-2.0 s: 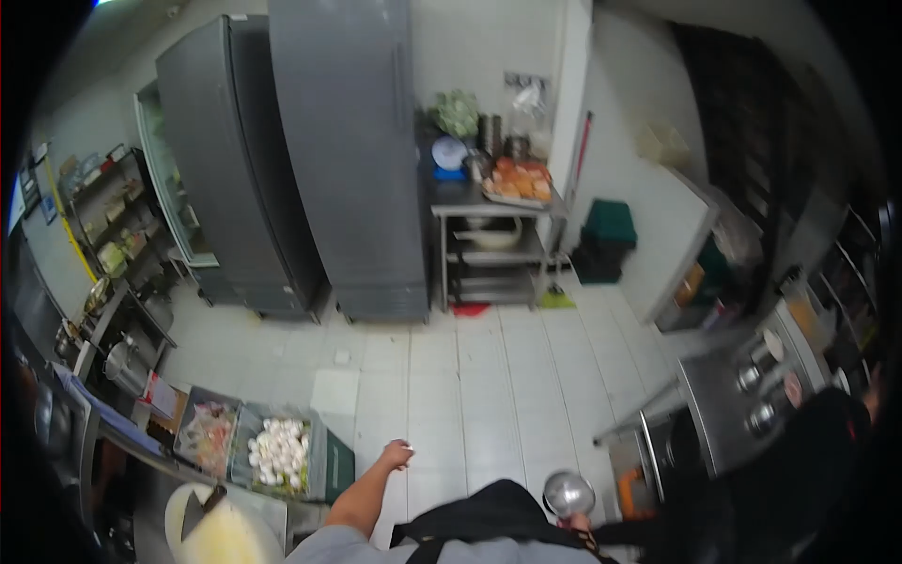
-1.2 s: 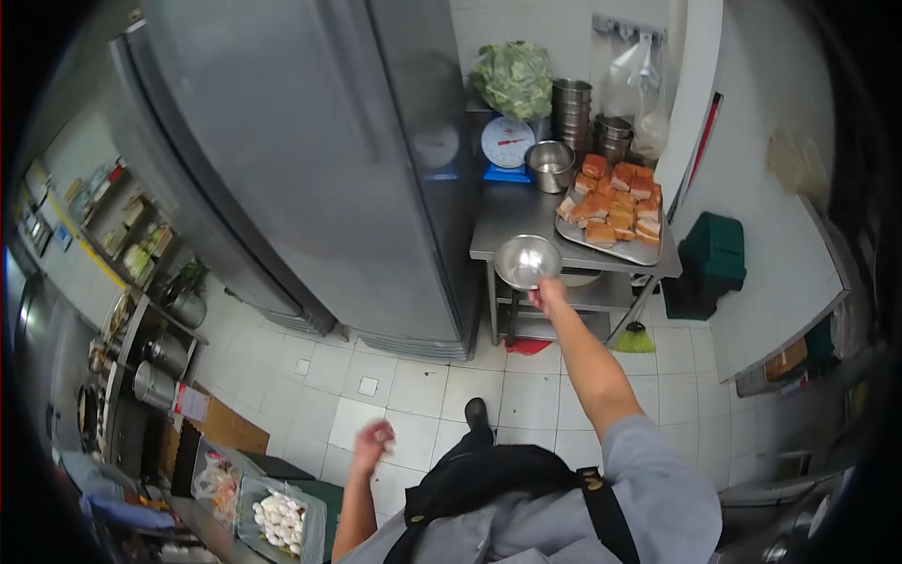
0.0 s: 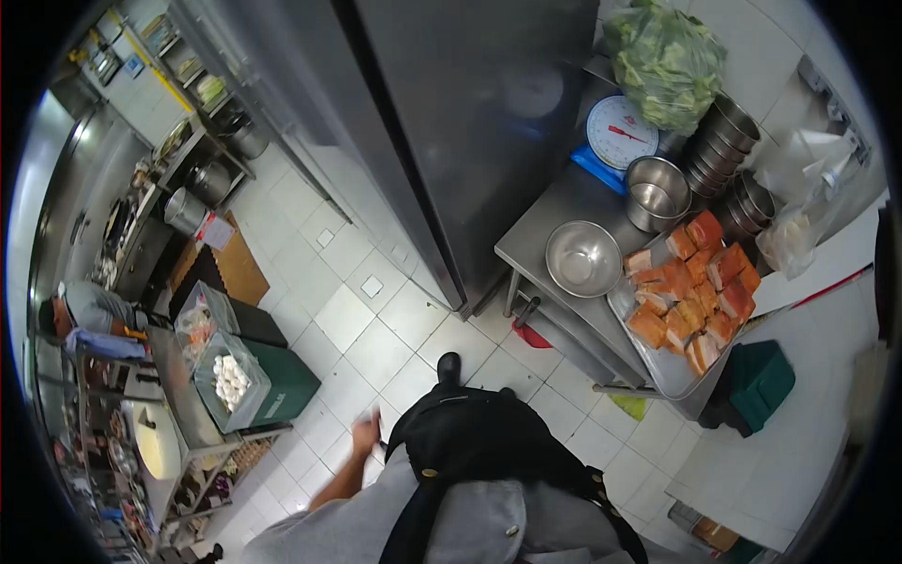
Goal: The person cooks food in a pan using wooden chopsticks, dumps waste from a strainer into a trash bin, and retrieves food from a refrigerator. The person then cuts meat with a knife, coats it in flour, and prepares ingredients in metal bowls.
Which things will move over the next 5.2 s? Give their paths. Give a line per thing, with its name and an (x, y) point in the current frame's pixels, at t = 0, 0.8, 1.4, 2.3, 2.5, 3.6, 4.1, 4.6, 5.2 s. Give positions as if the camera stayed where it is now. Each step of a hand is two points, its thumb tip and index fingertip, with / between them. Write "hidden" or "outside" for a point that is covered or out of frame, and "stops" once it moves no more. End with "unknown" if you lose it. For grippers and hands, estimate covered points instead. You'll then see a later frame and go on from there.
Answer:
gray freezer door: (352, 148) (206, 192) (236, 224) (240, 145) stops
clear plastic food container: hidden hidden (428, 157) (438, 161) (427, 163) (366, 215) (356, 271) (620, 322) (698, 298)
clear plastic lid: hidden hidden hidden (460, 161) (450, 163) (372, 213) (360, 269) (622, 324) (695, 287)
left hand: (374, 404)/(374, 418) (141, 252)/(149, 232) (242, 330)/(249, 325) (456, 159)/(461, 162) (442, 149)/(449, 148) (336, 231)/(347, 215) (309, 273)/(330, 258) (593, 257)/(601, 252) (690, 201)/(685, 202)
right hand: (550, 459)/(560, 447) (516, 407)/(518, 398) (455, 143)/(453, 146) (428, 156)/(430, 157) (419, 160)/(426, 163) (444, 159)/(454, 163) (413, 264)/(428, 258) (673, 396)/(675, 386) (742, 342)/(742, 340)

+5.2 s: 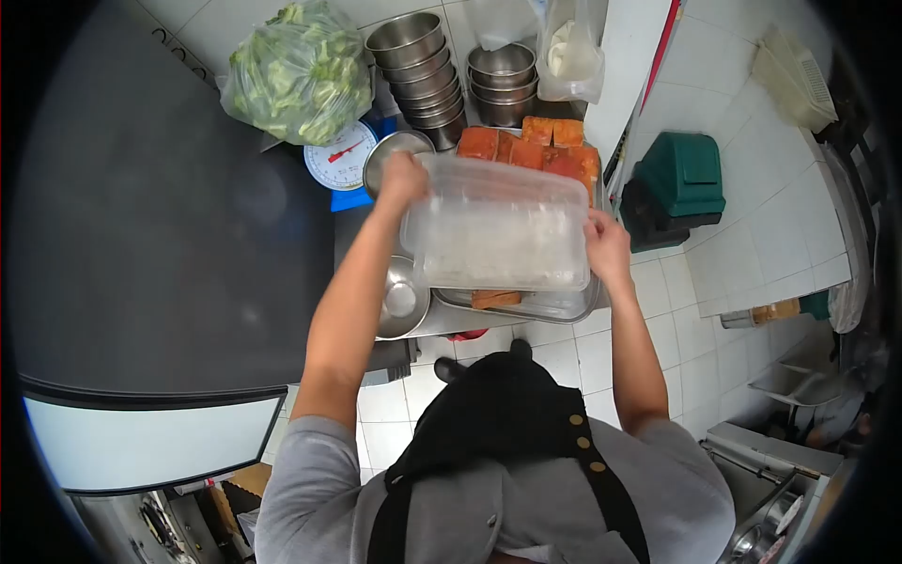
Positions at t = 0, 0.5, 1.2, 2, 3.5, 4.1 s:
clear plastic food container: (499, 240) (492, 249) (487, 251) (487, 251) (506, 249) (345, 432)
clear plastic lid: (500, 219) (486, 141) (470, 141) (470, 141) (512, 243) (354, 421)
white pieces of meat: hidden hidden (544, 264) (562, 236) (389, 289) (389, 289)
left hand: (414, 164)/(413, 168) (410, 132)/(403, 133) (497, 287)/(489, 265) (498, 263)/(501, 235) (423, 256)/(421, 251) (304, 476)/(294, 452)
right hand: (591, 221)/(591, 217) (548, 253)/(523, 233) (561, 243)/(532, 248) (557, 233)/(535, 225) (580, 248)/(586, 249) (383, 400)/(379, 389)

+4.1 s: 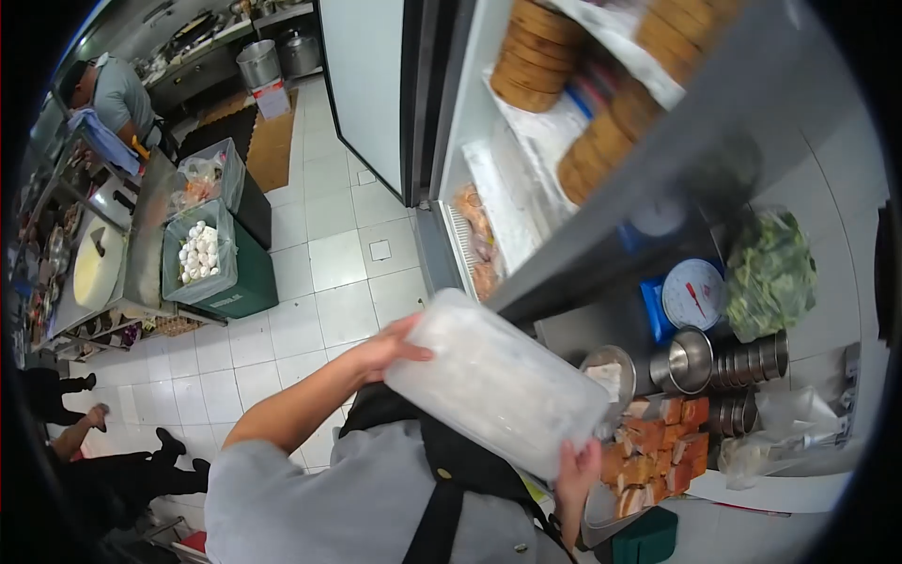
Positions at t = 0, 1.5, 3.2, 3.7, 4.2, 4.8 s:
steel mixing bowl: (607, 375) (498, 416) hidden (120, 487) (88, 478) hidden
gray freezer door: (366, 78) outside hidden hidden hidden hidden
clear plastic food container: (496, 388) (549, 254) hidden hidden hidden hidden
clear plastic lid: (496, 384) (555, 252) hidden hidden hidden hidden
white pieces of meat: (605, 379) (499, 416) hidden (122, 489) (90, 480) hidden
left hand: (434, 355)/(445, 318) outside unknown
right hand: (566, 439)/(573, 432) (481, 430)/(486, 426) unknown

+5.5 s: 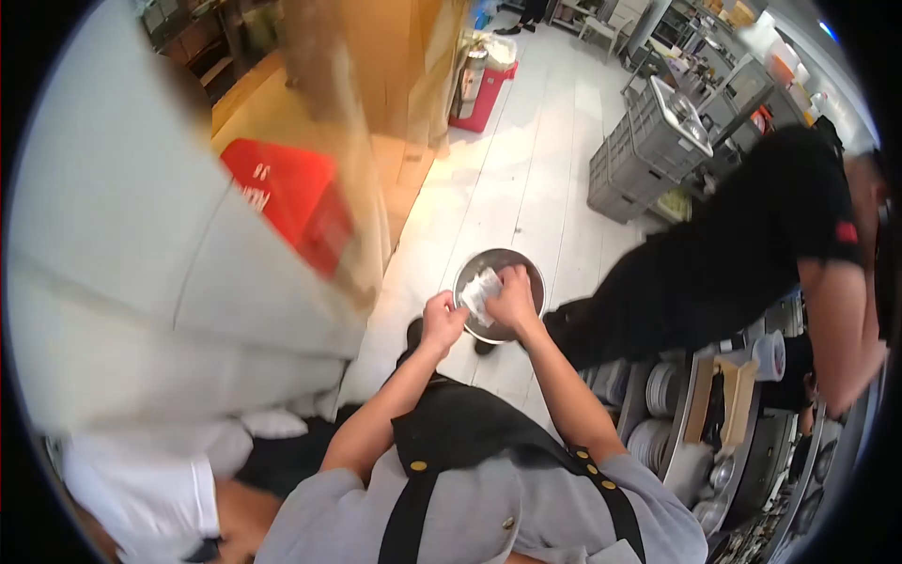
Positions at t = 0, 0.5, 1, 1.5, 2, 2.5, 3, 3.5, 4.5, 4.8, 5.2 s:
steel mixing bowl: (499, 295) (547, 141) (602, 87) (647, 74) (686, 82) (705, 83) (699, 75) (692, 77) (693, 81) (709, 81) (693, 73)
white pieces of meat: (481, 295) (544, 130) (597, 80) (640, 73) (684, 80) (702, 81) (695, 73) (688, 75) (691, 80) (705, 80) (690, 71)
translucent squeeze bottle: hidden hidden (746, 94) (746, 94) (746, 94) (747, 94) (718, 74) (717, 76) (709, 82) (713, 84) (743, 86)
left hand: (460, 308)/(452, 310) (524, 142)/(520, 138) (584, 86)/(580, 83) (634, 70)/(631, 67) (675, 76)/(675, 76) (696, 78)/(697, 77) (693, 71)/(692, 67) (687, 74)/(687, 72) (689, 76)/(691, 77) (701, 75)/(703, 76) (687, 67)/(688, 68)
right hand: (494, 293)/(500, 274) (554, 127)/(563, 116) (594, 83)/(602, 89) (638, 70)/(647, 80) (686, 79)/(690, 84) (743, 86)/(756, 93) (717, 72)/(722, 65) (705, 68)/(703, 68) (707, 77)/(712, 77) (709, 77)/(726, 82) (742, 78)/(752, 83)

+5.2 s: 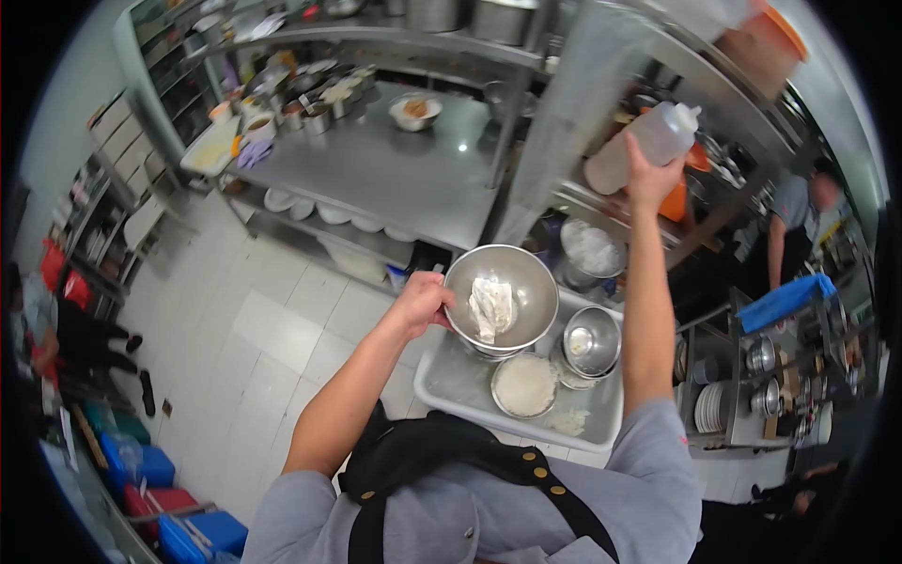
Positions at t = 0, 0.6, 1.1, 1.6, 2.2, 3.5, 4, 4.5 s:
steel mixing bowl: (500, 298) (294, 281) (268, 226) (253, 147) (244, 75) (257, 70) (284, 111) (343, 313)
white pieces of meat: (490, 306) (270, 287) (243, 226) (238, 146) (240, 77) (244, 65) (262, 95) (291, 273)
left hand: (454, 295)/(457, 290) (277, 295)/(277, 293) (254, 240)/(258, 238) (240, 159)/(243, 159) (235, 87)/(235, 86) (248, 75)/(250, 73) (276, 110)/(278, 110) (353, 277)/(357, 283)
right hand: (632, 132)/(673, 126) (293, 303)/(296, 280) (269, 233)/(271, 218) (260, 149)/(263, 131) (250, 88)/(269, 67) (250, 74)/(263, 60) (278, 116)/(296, 107) (319, 282)/(335, 280)

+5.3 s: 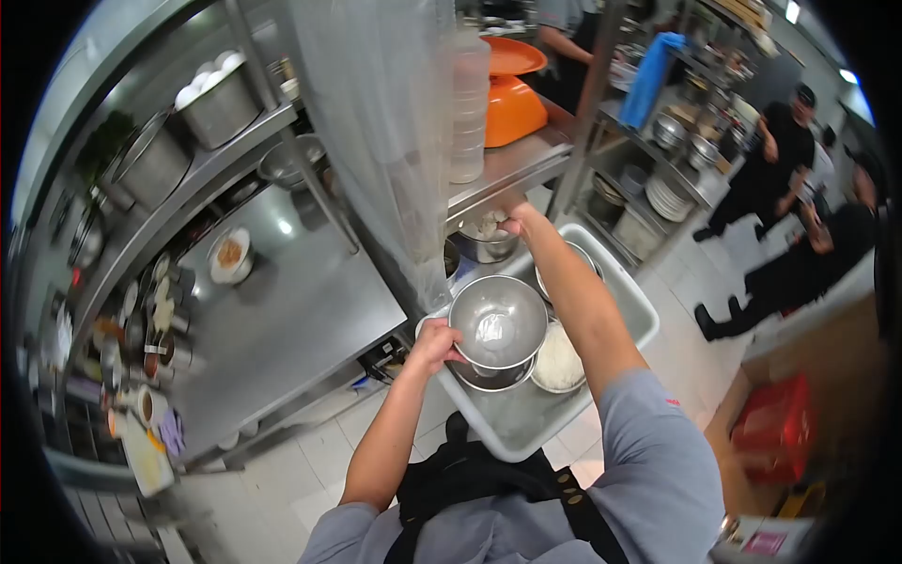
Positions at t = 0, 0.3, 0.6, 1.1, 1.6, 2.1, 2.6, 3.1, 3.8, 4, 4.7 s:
steel mixing bowl: (498, 321) (511, 302) (514, 295) (522, 286) (524, 283) (512, 288) (506, 287) (513, 289) stops
left hand: (461, 332)/(467, 326) (486, 324)/(487, 319) (493, 313)/(491, 311) (502, 303)/(502, 301) (501, 302)/(506, 297) (490, 306)/(493, 302) (485, 306)/(487, 303) (490, 307)/(490, 308) (490, 301)/(486, 297) (489, 298)/(488, 295) (491, 305)/(493, 302)
right hand: (488, 186)/(484, 183) (491, 194)/(488, 183) (492, 195)/(491, 182) (509, 282)/(496, 271) (510, 278)/(502, 270) (473, 182)/(473, 170) (477, 175)/(477, 166) (479, 182)/(479, 172) (474, 191)/(470, 182) (501, 229)/(487, 211) (476, 204)/(470, 196)

